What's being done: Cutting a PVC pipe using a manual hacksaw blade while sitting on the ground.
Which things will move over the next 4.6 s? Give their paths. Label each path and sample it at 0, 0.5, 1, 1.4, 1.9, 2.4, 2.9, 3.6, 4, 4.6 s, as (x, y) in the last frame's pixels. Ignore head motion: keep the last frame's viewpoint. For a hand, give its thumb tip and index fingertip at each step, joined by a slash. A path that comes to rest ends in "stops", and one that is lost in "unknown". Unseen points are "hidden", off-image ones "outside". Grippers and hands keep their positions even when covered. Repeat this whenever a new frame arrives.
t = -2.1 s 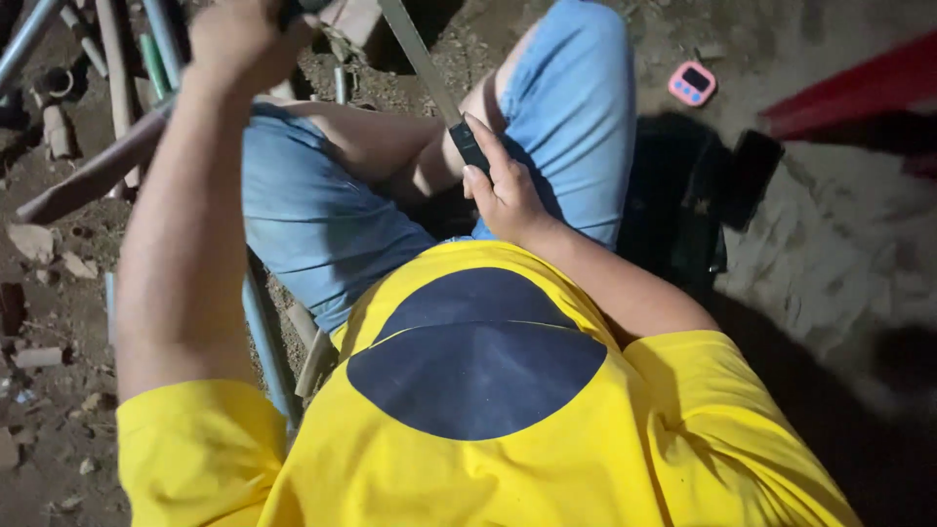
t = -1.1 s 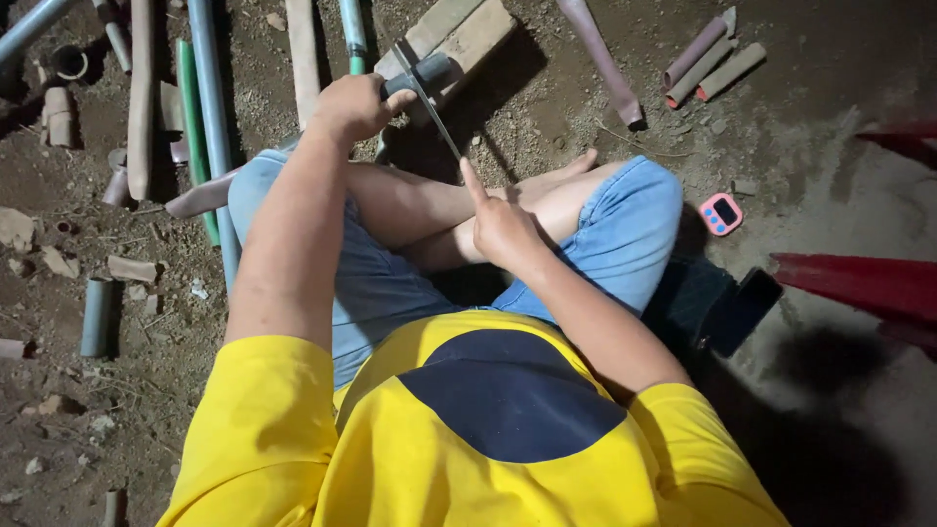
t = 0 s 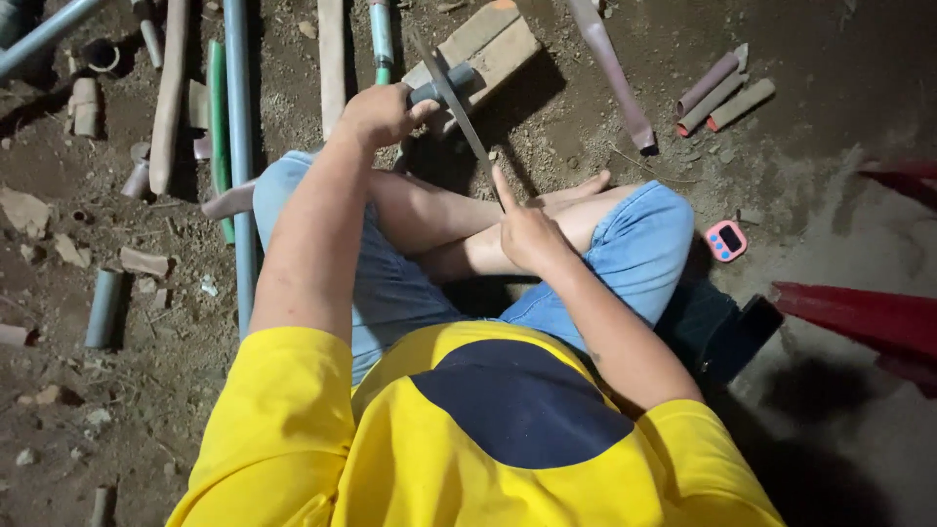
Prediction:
hacksaw blade with black handle: (454, 105) (448, 109) (421, 64) (459, 101) (464, 113) (459, 120) (449, 125) (449, 130) (453, 126) (455, 120)
left hand: (432, 107)/(399, 113) (403, 124)/(398, 117) (395, 124)/(392, 124) (403, 117)/(395, 113) (404, 118)/(394, 113) (398, 118)/(393, 117) (399, 129)/(394, 128) stops
right hand: (507, 223)/(498, 164) (494, 208)/(482, 150) (474, 176)/(455, 116) (495, 202)/(480, 142) (499, 208)/(488, 145) (499, 222)/(489, 165) (497, 232)/(487, 177) (494, 241)/(484, 184) (505, 226)/(490, 169) (505, 227)/(498, 168)

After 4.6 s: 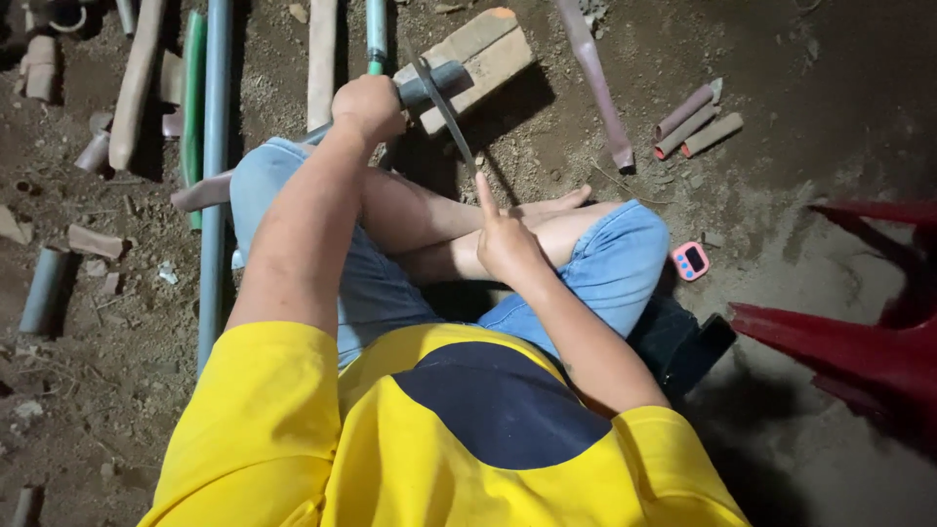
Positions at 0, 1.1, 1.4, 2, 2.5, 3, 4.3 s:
hacksaw blade with black handle: (448, 114) (442, 112) (424, 72) (430, 78) (419, 57) (419, 51) (424, 74)
right hand: (490, 227)/(488, 168) (483, 220)/(470, 157) (467, 191)/(454, 130) (473, 193)/(461, 133) (460, 170)/(447, 107) (458, 165)/(443, 99) (466, 187)/(454, 128)

